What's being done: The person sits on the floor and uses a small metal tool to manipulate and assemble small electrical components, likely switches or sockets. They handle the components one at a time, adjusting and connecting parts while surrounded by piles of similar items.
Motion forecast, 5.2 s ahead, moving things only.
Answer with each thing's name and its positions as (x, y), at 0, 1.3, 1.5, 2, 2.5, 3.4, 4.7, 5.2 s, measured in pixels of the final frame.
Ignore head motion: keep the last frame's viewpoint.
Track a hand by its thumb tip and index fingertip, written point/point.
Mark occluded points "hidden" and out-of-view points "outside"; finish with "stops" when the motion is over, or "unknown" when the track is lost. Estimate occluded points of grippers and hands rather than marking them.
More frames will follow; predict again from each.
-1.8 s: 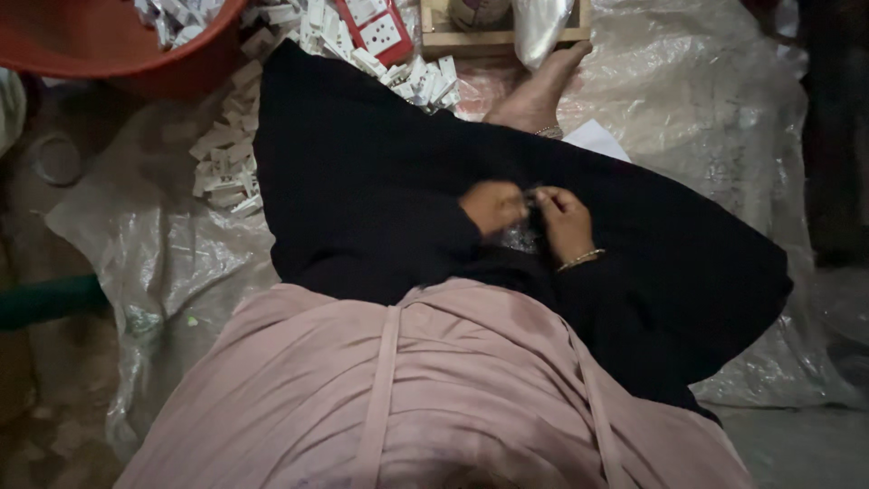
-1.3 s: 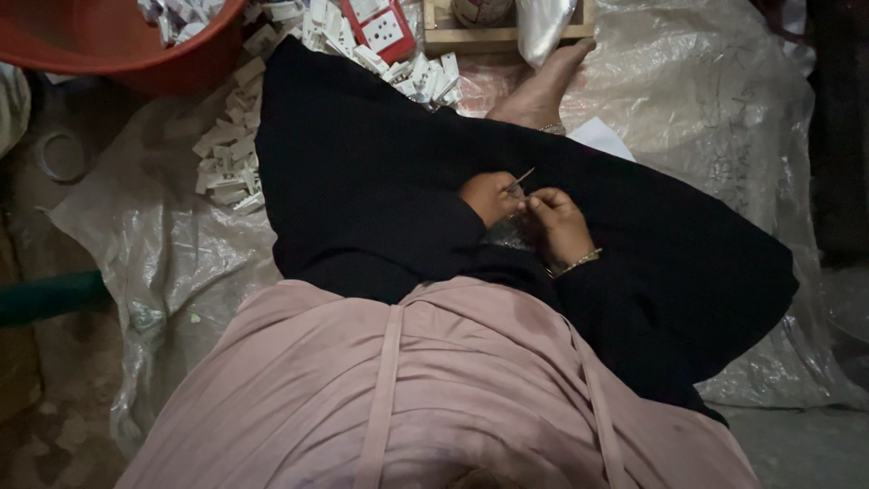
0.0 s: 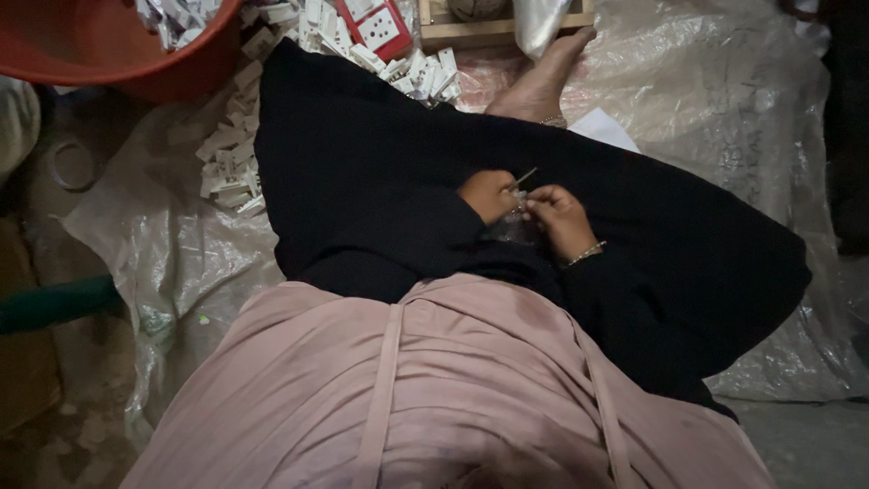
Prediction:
thin metal screwdriver-like tool: (521, 179) (524, 175) (520, 168) (521, 164) (503, 147) (501, 142) (533, 175) (540, 186)
left hand: (519, 201)/(512, 197) (523, 203)/(517, 194) (524, 193)/(516, 189) (516, 189)/(511, 177) (507, 173)/(508, 167) (506, 174)/(495, 168) (528, 198)/(522, 194) (528, 202)/(528, 197)
right hand: (529, 201)/(527, 197) (526, 201)/(528, 197) (529, 200)/(524, 192) (558, 189)/(563, 174) (548, 191)/(549, 179) (535, 194)/(537, 183) (535, 204)/(531, 203) (560, 183)/(558, 185)

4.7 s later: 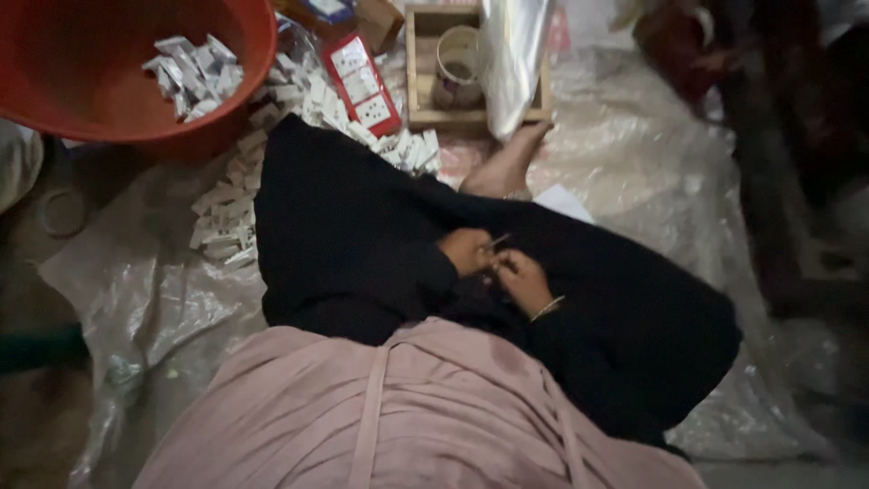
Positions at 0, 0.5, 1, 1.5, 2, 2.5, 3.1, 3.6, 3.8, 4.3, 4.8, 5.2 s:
thin metal screwdriver-like tool: (496, 240) (502, 251) (501, 257) (494, 261) (496, 246) (499, 244) (498, 239) stops
right hand: (497, 266)/(493, 265) (518, 250)/(516, 252) (515, 246)/(512, 250) (499, 258)/(500, 255) (501, 258)/(499, 265) (492, 269)/(496, 266) (500, 257)/(497, 264) (500, 260)/(498, 261) (497, 258)/(497, 258) (495, 261)/(494, 266) (505, 261)/(505, 263) (506, 254)/(506, 253)

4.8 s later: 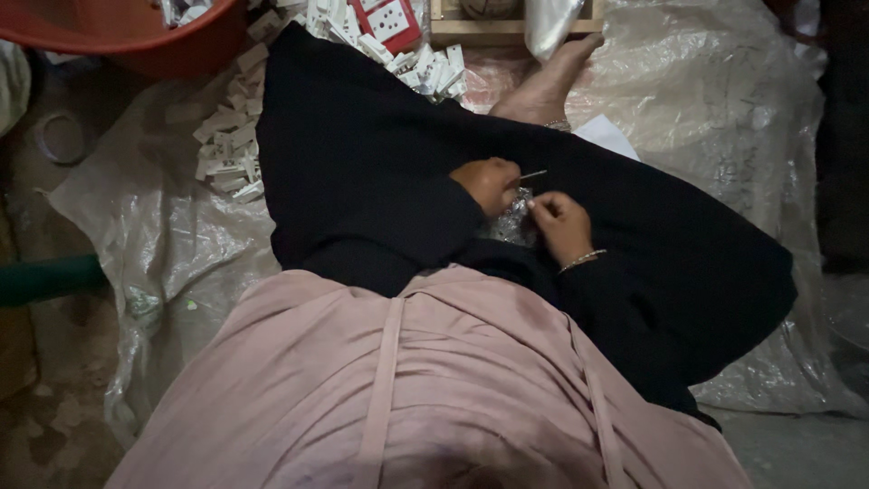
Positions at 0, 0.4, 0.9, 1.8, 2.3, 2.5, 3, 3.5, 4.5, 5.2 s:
thin metal screwdriver-like tool: (530, 175) (529, 177) (537, 181) (518, 185) (522, 165) (517, 159) (524, 180) (538, 186) (523, 199) (524, 175)
left hand: (513, 191)/(512, 184) (515, 197)/(515, 185) (530, 208)/(521, 192) (497, 189)/(499, 185) (524, 187)/(517, 181) (524, 187)/(515, 181) (518, 197)/(513, 193) (526, 201)/(519, 195) (518, 219)/(515, 210) (526, 190)/(519, 186)
right hand: (533, 205)/(533, 207) (535, 197)/(535, 196) (533, 196)/(531, 191) (544, 188)/(546, 184) (529, 200)/(527, 200) (536, 201)/(534, 203) (534, 207)/(534, 203) (539, 203)/(537, 201) (533, 200)/(531, 195) (529, 210)/(529, 214)

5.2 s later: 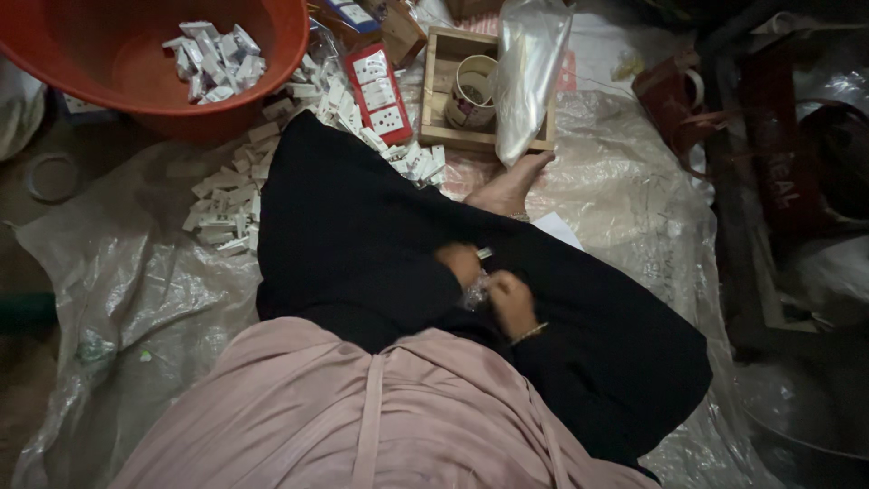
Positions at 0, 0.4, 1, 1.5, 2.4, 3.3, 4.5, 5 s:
thin metal screwdriver-like tool: (483, 253) (495, 260) (490, 246) (487, 251) (483, 226) (488, 247) stops
left hand: (484, 266)/(477, 262) (490, 281)/(485, 275) (475, 259)/(473, 254) (477, 264)/(474, 257) (486, 244)/(474, 241) (481, 269)/(481, 263) stops

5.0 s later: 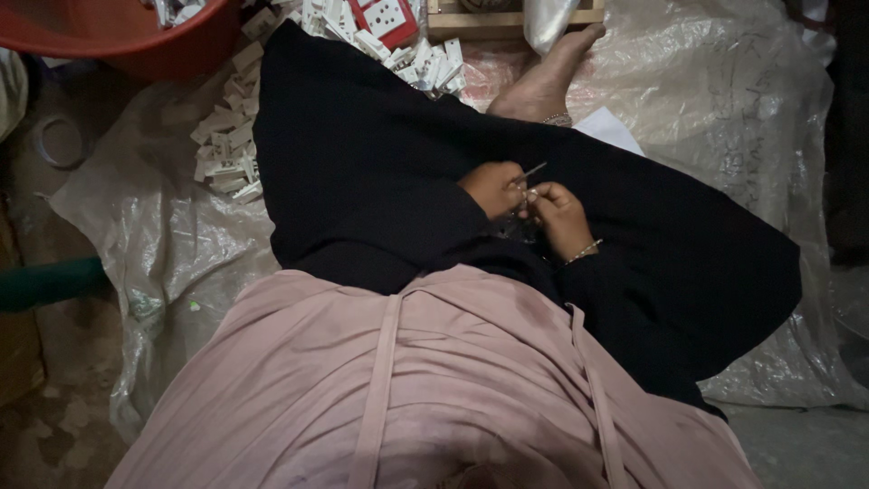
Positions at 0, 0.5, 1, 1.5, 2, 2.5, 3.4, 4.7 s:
thin metal screwdriver-like tool: (531, 173) (534, 195) (525, 198) (514, 194) (526, 192) (520, 200) (527, 177) (530, 163)
left hand: (524, 195)/(518, 191) (522, 205)/(517, 203) (513, 212)/(510, 207) (512, 208)/(506, 206) (512, 206)/(507, 204) (511, 213)/(510, 207) (519, 200)/(517, 192) (513, 182)/(510, 174)
right hand: (533, 196)/(526, 197) (555, 189)/(551, 189) (542, 191)/(539, 190) (516, 204)/(515, 199) (545, 194)/(540, 190) (534, 195)/(531, 192) (528, 213)/(547, 171) (529, 204)/(525, 208)

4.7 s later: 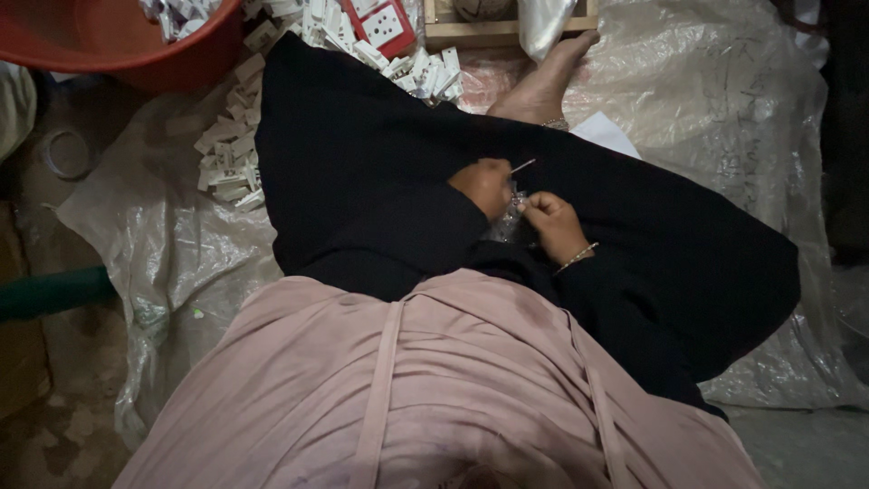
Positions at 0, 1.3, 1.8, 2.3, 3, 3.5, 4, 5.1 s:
thin metal screwdriver-like tool: (521, 166) (519, 147) (516, 158) (524, 178) (521, 176) (523, 190) (525, 190) (522, 198)
left hand: (505, 186)/(503, 177) (521, 180)/(515, 174) (520, 190)/(512, 183) (520, 200)/(517, 194) (515, 196)/(511, 192) (515, 201)/(508, 198) (516, 208)/(508, 203) (516, 208)/(512, 206)
right hand: (522, 207)/(519, 211) (544, 194)/(545, 191) (534, 196)/(531, 194) (536, 193)/(529, 195) (532, 198)/(525, 200) (521, 207)/(517, 203) (537, 206)/(530, 204) (524, 200)/(526, 190)

